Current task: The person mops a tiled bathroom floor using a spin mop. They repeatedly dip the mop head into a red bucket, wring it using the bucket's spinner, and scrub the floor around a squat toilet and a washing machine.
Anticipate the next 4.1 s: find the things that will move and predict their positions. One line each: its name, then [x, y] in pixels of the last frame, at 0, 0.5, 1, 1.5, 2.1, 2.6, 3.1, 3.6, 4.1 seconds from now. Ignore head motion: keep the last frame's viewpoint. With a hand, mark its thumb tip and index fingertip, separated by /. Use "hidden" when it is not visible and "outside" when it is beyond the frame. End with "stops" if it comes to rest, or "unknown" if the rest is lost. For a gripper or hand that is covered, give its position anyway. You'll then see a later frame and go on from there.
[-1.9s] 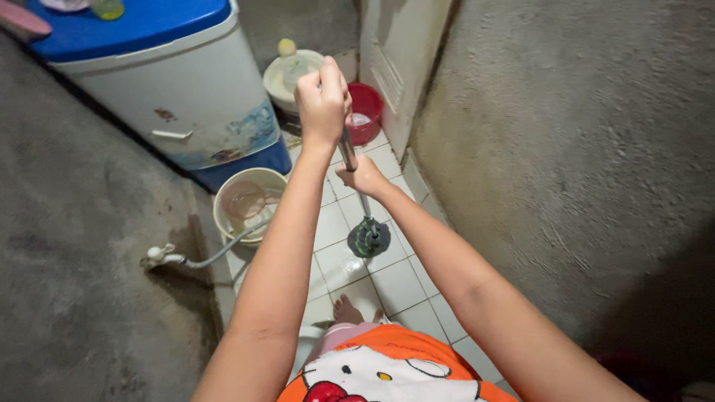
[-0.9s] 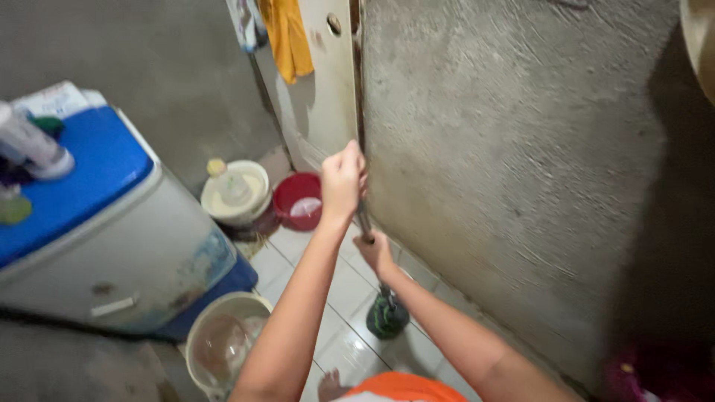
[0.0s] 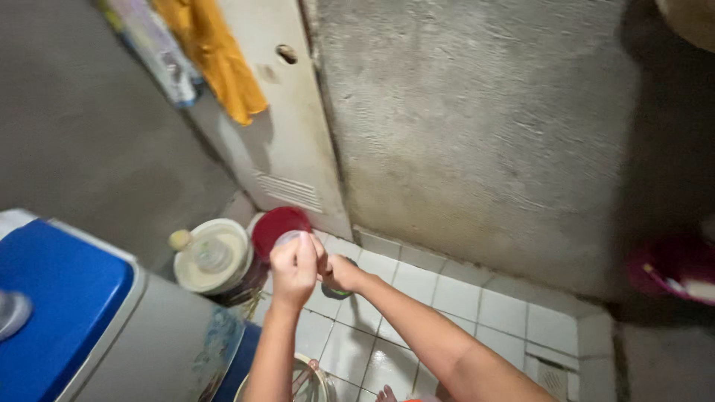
mop with metal handle and green head: [331, 279] [403, 276] [501, 288] [473, 285] [368, 263] [317, 266] [365, 275] [458, 296] [541, 339]
left hand: [304, 234]/[316, 264] [380, 220]/[383, 251] [485, 253]/[481, 281] [416, 242]/[415, 274] [309, 228]/[307, 259] [262, 236]/[265, 273] [300, 227]/[304, 266] [414, 252]/[413, 288] [524, 315]/[520, 349]
right hand: [318, 275]/[326, 278] [386, 271]/[396, 274] [474, 294]/[470, 292] [440, 281]/[437, 281] [344, 263]/[349, 266] [299, 275]/[306, 274] [345, 281]/[350, 279] [436, 298]/[438, 298] [513, 327]/[521, 331]

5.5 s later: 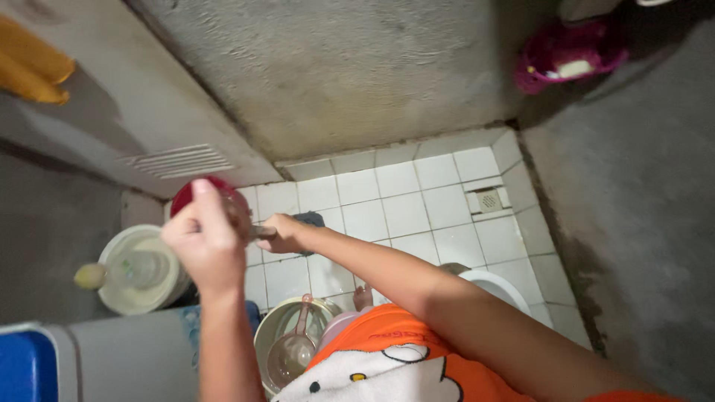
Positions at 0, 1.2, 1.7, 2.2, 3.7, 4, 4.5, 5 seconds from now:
mop with metal handle and green head: [271, 232] [478, 213] [540, 280] [537, 230] [293, 276] [262, 308] [273, 319] [409, 240]
left hand: [203, 184]/[235, 227] [468, 153]/[452, 193] [545, 202]/[524, 235] [548, 140]/[532, 178] [245, 238]/[267, 282] [270, 279]/[287, 310] [158, 348]/[222, 368] [329, 211]/[352, 242]
right hand: [261, 244]/[269, 244] [454, 214]/[458, 218] [506, 271]/[509, 273] [497, 215]/[498, 221] [268, 286]/[273, 292] [265, 313]/[265, 312] [269, 331]/[280, 323] [398, 247]/[402, 246]

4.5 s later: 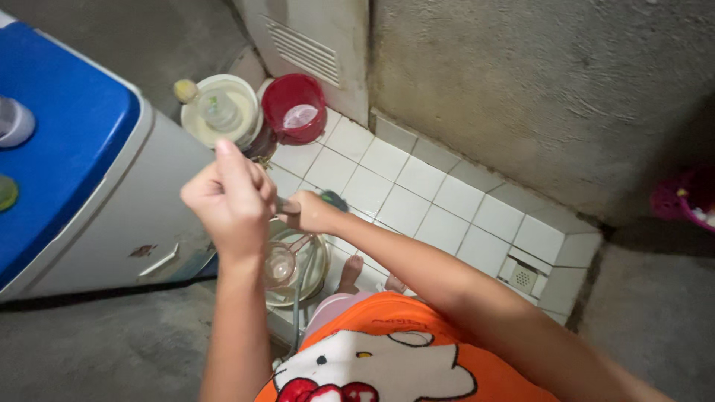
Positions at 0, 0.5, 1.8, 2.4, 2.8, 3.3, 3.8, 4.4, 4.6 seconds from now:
mop with metal handle and green head: [296, 207] [439, 240] [373, 137] [452, 135] [501, 181] [531, 239] [536, 272] [547, 357] [558, 334]
left hand: [224, 144]/[251, 197] [401, 160]/[399, 198] [340, 12]/[330, 71] [482, 2]/[448, 46] [542, 81]/[504, 115] [561, 168]/[520, 186] [595, 207]/[550, 215] [626, 308]/[578, 307] [648, 277]/[599, 282]
right hand: [281, 218]/[292, 221] [421, 242]/[425, 244] [352, 153]/[356, 155] [431, 146]/[434, 153] [480, 186]/[481, 192] [505, 244]/[508, 246] [511, 270]/[512, 274] [520, 333]/[519, 335] [531, 308]/[532, 310]

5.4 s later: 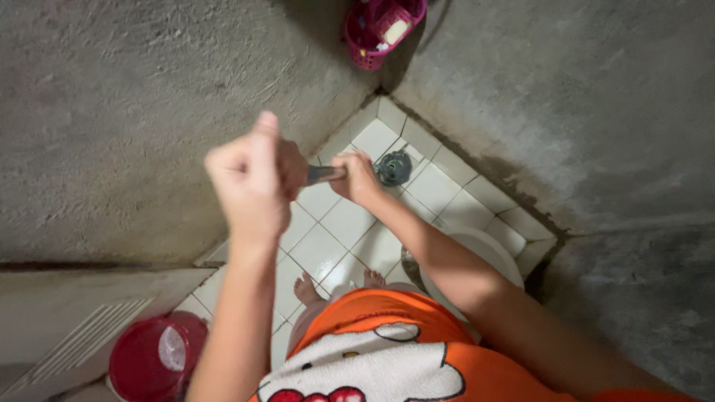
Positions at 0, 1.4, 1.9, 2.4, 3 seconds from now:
mop with metal handle and green head: [341, 173] [215, 217] [72, 282] outside outside
left hand: [266, 120]/[281, 183] [153, 167]/[120, 165] outside outside outside
right hand: [337, 176]/[343, 175] [212, 210]/[200, 188] [72, 270]/[74, 267] outside outside

